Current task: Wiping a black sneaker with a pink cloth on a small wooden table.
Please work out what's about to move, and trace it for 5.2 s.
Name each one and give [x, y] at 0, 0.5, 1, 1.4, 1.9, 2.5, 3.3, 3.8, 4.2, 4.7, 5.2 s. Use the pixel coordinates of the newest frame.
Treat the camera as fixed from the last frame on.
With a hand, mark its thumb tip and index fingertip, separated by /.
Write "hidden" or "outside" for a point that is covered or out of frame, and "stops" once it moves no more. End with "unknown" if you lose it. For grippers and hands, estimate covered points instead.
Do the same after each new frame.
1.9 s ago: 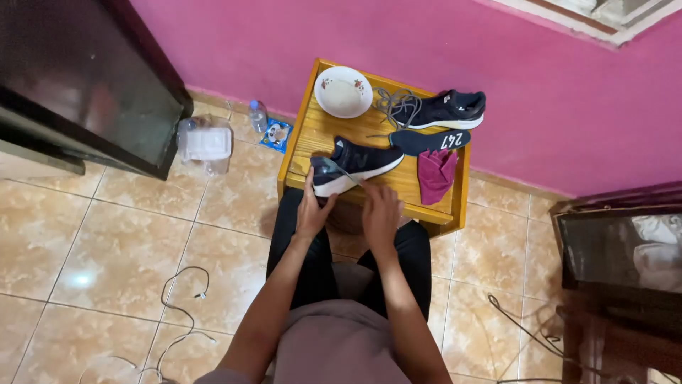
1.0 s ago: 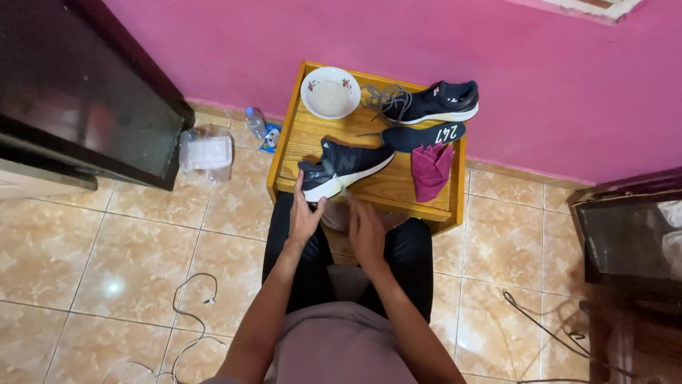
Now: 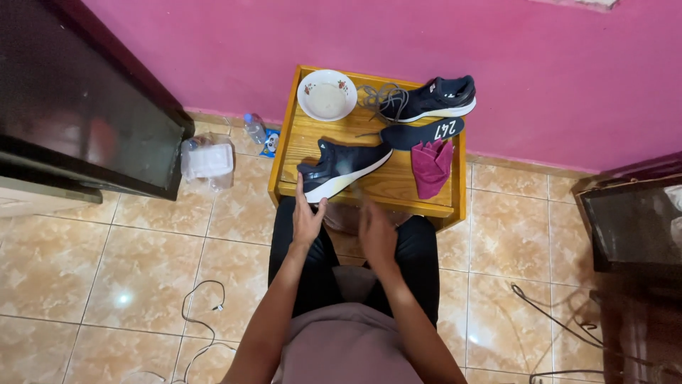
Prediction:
toothbrush: [355, 188] [354, 192] [348, 171] [348, 173] [355, 171] [320, 186] [316, 177] [325, 206] [344, 203] [341, 209] [383, 180]
right hand: [364, 208]/[362, 204] [366, 207]/[359, 196] [367, 166]/[360, 168] [368, 165]/[364, 170] [378, 164]/[371, 168] [342, 204]/[331, 190] [334, 197]/[326, 183] [332, 220]/[324, 206] [353, 219]/[349, 209] [341, 221]/[343, 214] [387, 204]/[386, 192]

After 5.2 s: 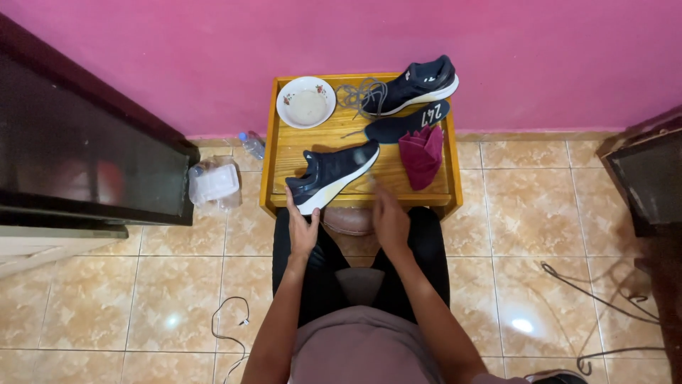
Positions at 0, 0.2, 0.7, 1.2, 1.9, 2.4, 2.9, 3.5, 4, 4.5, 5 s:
toothbrush: [369, 177] [379, 174] [368, 171] [392, 164] [346, 187] [352, 172] [334, 174] [337, 165] [333, 169] [380, 159] [390, 159]
right hand: [376, 201]/[374, 189] [385, 193]/[384, 184] [380, 190]/[375, 181] [400, 180]/[397, 172] [353, 209]/[350, 200] [358, 193]/[355, 184] [347, 190]/[343, 179] [352, 179]/[349, 171] [348, 182]/[345, 174] [389, 174]/[384, 170] [403, 178]/[397, 168]

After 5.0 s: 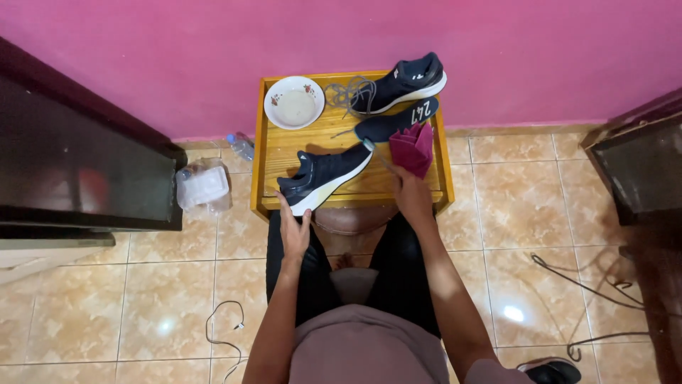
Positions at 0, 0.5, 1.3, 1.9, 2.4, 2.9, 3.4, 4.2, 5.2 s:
black sneaker with white sole: [324, 176] [324, 172] [321, 173] [317, 174] [312, 174] stops
toothbrush: [383, 160] [358, 181] [354, 180] [333, 186] [323, 177] [313, 185] [328, 175] [329, 180] [316, 186]
right hand: [396, 179]/[389, 168] [366, 208]/[366, 193] [358, 205]/[357, 192] [351, 206]/[346, 195] [353, 169]/[336, 164] [337, 175]/[320, 175] [352, 167]/[334, 166] [354, 176]/[339, 174] [338, 183]/[322, 178]

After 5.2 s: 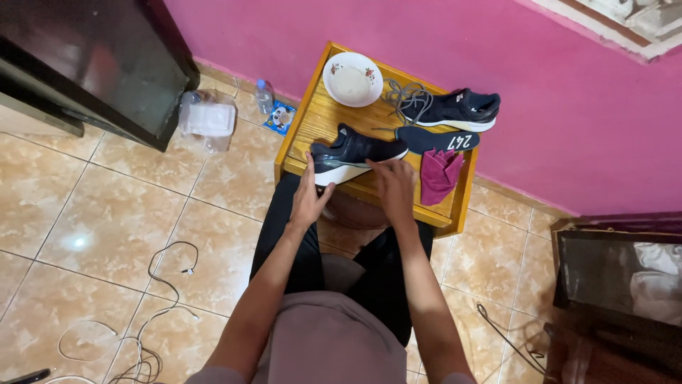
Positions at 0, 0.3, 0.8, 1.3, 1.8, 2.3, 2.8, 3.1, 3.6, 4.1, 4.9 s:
toothbrush: [357, 165] [342, 180] [328, 159] [338, 172] [352, 184] [346, 196] [366, 161] [372, 157] [352, 164] [346, 167] [369, 180]
left hand: [336, 180]/[308, 148] [337, 181]/[314, 148] [341, 194]/[325, 159] [340, 189]/[317, 153] [340, 188]/[318, 152] [338, 182]/[314, 148] [338, 182]/[315, 149] [336, 178]/[312, 146] [334, 177]/[310, 147] [335, 178]/[310, 147] [337, 183]/[312, 149]
right hand: [379, 172]/[366, 161] [361, 197]/[350, 185] [344, 184]/[335, 169] [350, 193]/[344, 179] [362, 206]/[357, 188] [355, 214]/[349, 194] [391, 165]/[379, 161] [396, 161]/[384, 160] [376, 159]/[364, 161] [367, 172]/[357, 165] [387, 206]/[384, 194]

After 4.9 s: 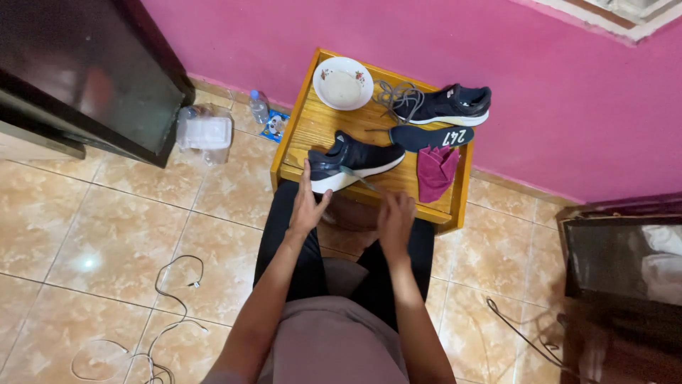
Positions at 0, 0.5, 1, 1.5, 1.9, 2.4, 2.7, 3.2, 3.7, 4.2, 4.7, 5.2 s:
toothbrush: [364, 181] [353, 169] [358, 165] [347, 166] [345, 168] [364, 167] [346, 171] [370, 175] [350, 204] [376, 181] [411, 170] [396, 169]
right hand: [384, 206]/[380, 194] [376, 176]/[363, 166] [384, 163]/[370, 154] [372, 161]/[355, 160] [372, 166]/[357, 163] [387, 165]/[374, 161] [372, 168]/[357, 164] [387, 191]/[380, 183] [351, 214]/[349, 204] [374, 200]/[371, 195] [413, 190]/[411, 186] [404, 188]/[400, 185]

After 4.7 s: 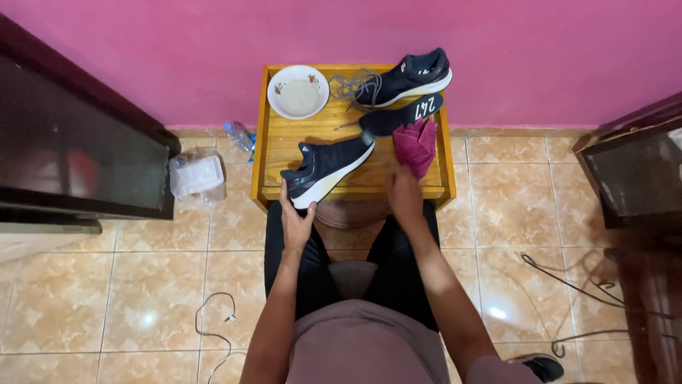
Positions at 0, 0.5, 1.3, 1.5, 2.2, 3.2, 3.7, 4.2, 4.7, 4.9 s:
toothbrush: [383, 156] [368, 160] [369, 163] [378, 156] [356, 156] [367, 167] [335, 178] [370, 161] [348, 179] [373, 161]
right hand: [390, 175]/[388, 172] [381, 176]/[377, 174] [380, 172]/[372, 169] [386, 166]/[384, 163] [378, 162]/[366, 157] [370, 187]/[367, 180] [344, 203]/[341, 192] [379, 180]/[376, 168] [360, 191]/[356, 184] [384, 178]/[379, 176]

